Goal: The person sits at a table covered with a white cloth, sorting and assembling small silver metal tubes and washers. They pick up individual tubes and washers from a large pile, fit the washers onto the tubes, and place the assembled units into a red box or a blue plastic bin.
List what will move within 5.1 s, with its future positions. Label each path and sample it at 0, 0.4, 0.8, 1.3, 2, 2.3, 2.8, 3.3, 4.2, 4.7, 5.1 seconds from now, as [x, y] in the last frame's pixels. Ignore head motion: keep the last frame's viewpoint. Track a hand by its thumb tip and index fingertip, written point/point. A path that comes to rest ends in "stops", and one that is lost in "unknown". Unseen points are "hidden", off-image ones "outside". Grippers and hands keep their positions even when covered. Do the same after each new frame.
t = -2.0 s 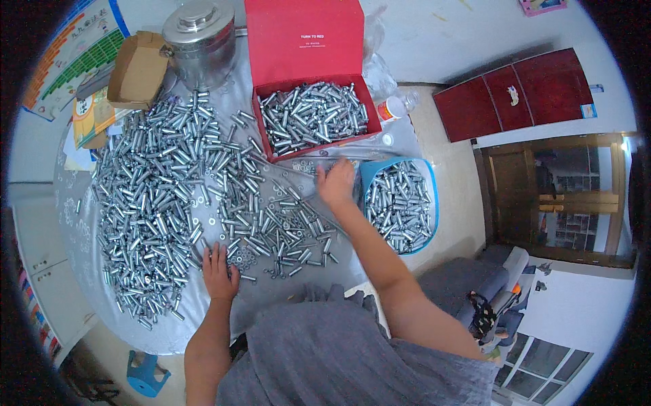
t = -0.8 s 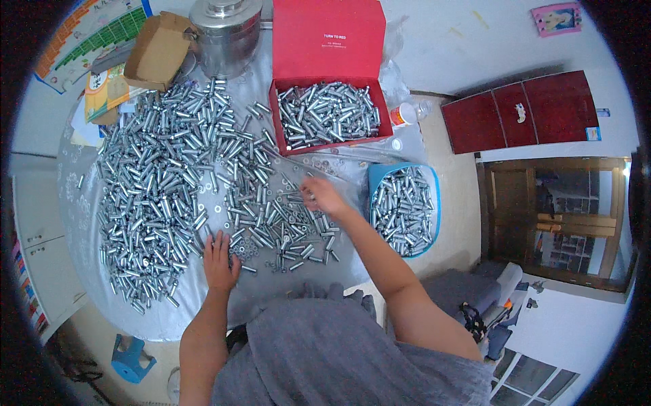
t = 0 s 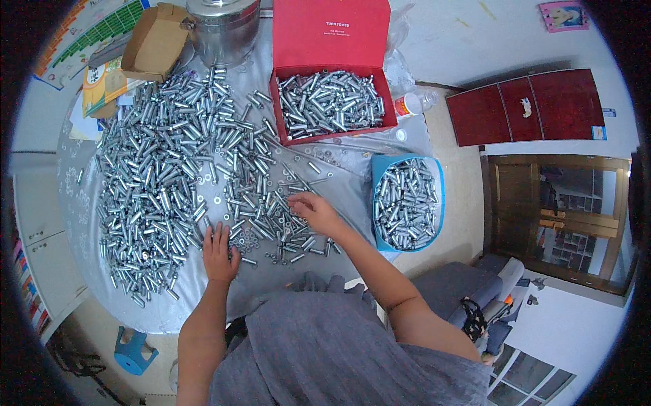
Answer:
small bunch of silver tubes and washers: hidden hidden hidden hidden [317, 161] [313, 164] [317, 173] [315, 197] hidden hidden hidden
right hand: [295, 206]/[290, 201] [316, 148]/[348, 148] [316, 154]/[326, 153] [312, 160]/[318, 163] [311, 166]/[318, 153] [311, 167]/[317, 165] [311, 173]/[314, 162] [309, 203]/[317, 185] [337, 160]/[339, 155] [327, 141]/[335, 141] [314, 172]/[318, 167]

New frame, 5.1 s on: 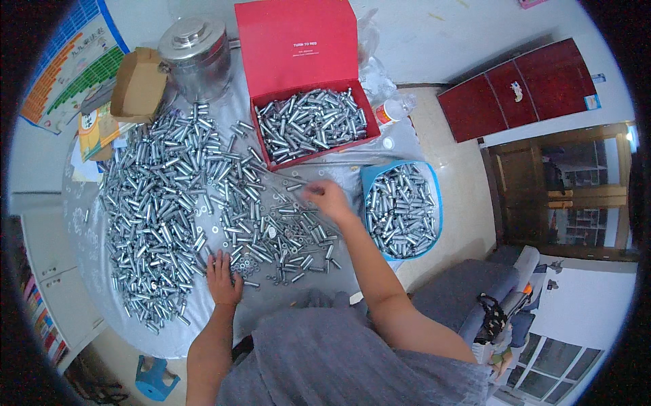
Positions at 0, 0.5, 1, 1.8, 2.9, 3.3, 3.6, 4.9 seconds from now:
right hand: [306, 193]/[310, 187] [318, 162]/[326, 160] [324, 157]/[328, 160] [316, 180]/[321, 179] [243, 154]/[247, 152] [258, 200]/[264, 197] [238, 158]/[238, 154] [218, 145]/[226, 137]

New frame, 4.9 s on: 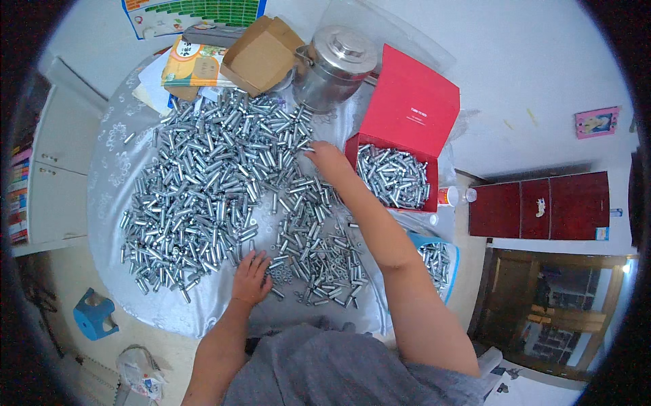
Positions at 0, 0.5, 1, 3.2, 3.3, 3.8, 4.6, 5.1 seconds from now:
handful of silver metal tubes: [308, 151] [327, 201] [340, 249] hidden hidden hidden hidden hidden
left hand: [267, 278]/[268, 260] [265, 277]/[266, 258] [265, 276]/[266, 258] [267, 276]/[268, 258] [268, 276]/[268, 258] [269, 276]/[270, 258] [291, 225]/[268, 199] [290, 274]/[282, 249]
right hand: [305, 154]/[314, 150] [326, 184]/[319, 186] [333, 255]/[336, 246] [290, 230]/[302, 210] [293, 230]/[302, 212] [290, 253]/[285, 240] [301, 230]/[294, 219] [291, 220]/[285, 207]

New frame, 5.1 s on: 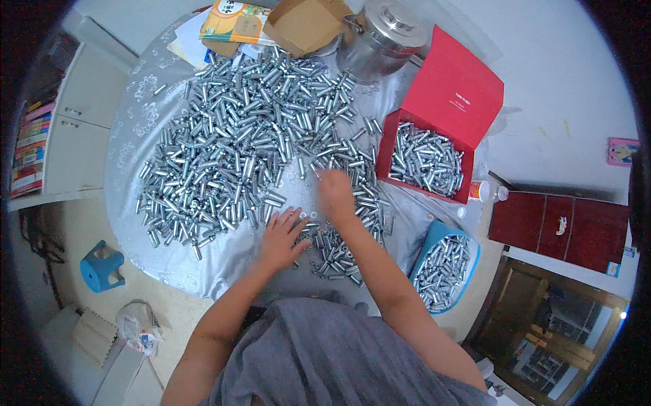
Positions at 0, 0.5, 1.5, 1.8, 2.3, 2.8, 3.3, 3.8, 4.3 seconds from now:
left hand: [310, 244]/[305, 217] [277, 233]/[272, 203] [267, 186]/[268, 176] [271, 191]/[280, 177] [272, 191]/[281, 178] [323, 223]/[325, 201] [319, 219]/[318, 194] [316, 212]/[316, 187] [320, 195]/[317, 166]
right hand: [320, 188]/[316, 174] [300, 211]/[303, 182] [299, 219]/[300, 197] [278, 213]/[279, 186] [327, 229]/[329, 207] [329, 236]/[329, 217] [323, 230]/[329, 206] [322, 209]/[334, 184] [318, 208]/[328, 182]

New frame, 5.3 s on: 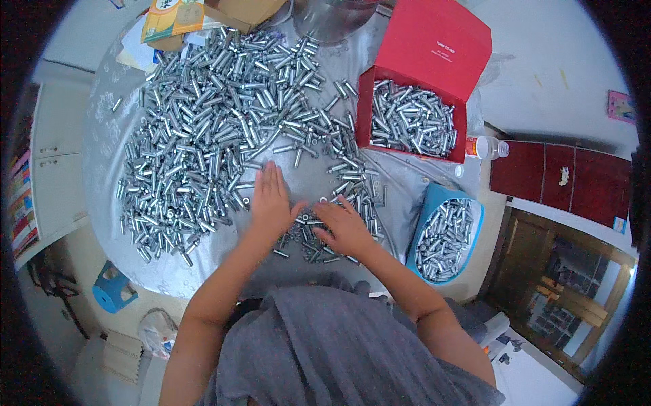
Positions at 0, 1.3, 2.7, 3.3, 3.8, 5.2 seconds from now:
handful of silver sleeve bolts: hidden [326, 128] [295, 75] hidden hidden hidden
left hand: [304, 203]/[277, 170] [313, 155]/[335, 129] [304, 95]/[303, 72] [307, 123]/[311, 108] [288, 145]/[286, 132] [338, 162]/[341, 157]

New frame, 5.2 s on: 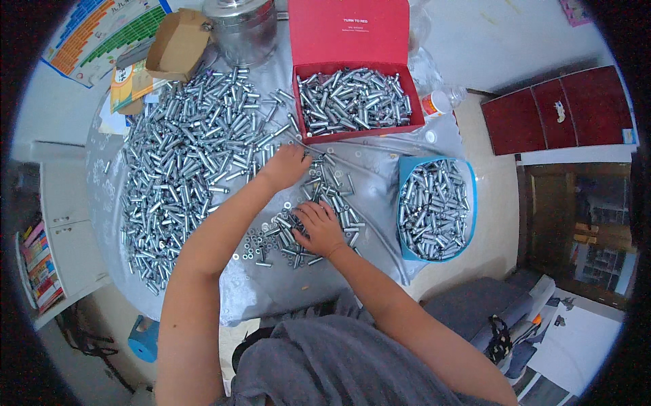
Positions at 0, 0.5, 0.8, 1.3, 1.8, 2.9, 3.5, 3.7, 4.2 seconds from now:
handful of silver sleeve bolts: [308, 155] [314, 157] [310, 160] [228, 125] hidden hidden hidden hidden hidden
left hand: [300, 166]/[302, 161] [308, 165]/[309, 158] [311, 171]/[308, 160] [235, 132]/[232, 125] [255, 175]/[256, 164] [287, 179]/[262, 154] [278, 189]/[277, 178] [283, 204]/[283, 195] [321, 180]/[315, 157]
right hand: [296, 231]/[297, 211] [298, 230]/[297, 210] [298, 229]/[299, 210] [298, 229]/[299, 212] [298, 229]/[298, 212] [296, 230]/[297, 210] [285, 168]/[288, 143] [283, 179]/[292, 149] [317, 214]/[313, 199]

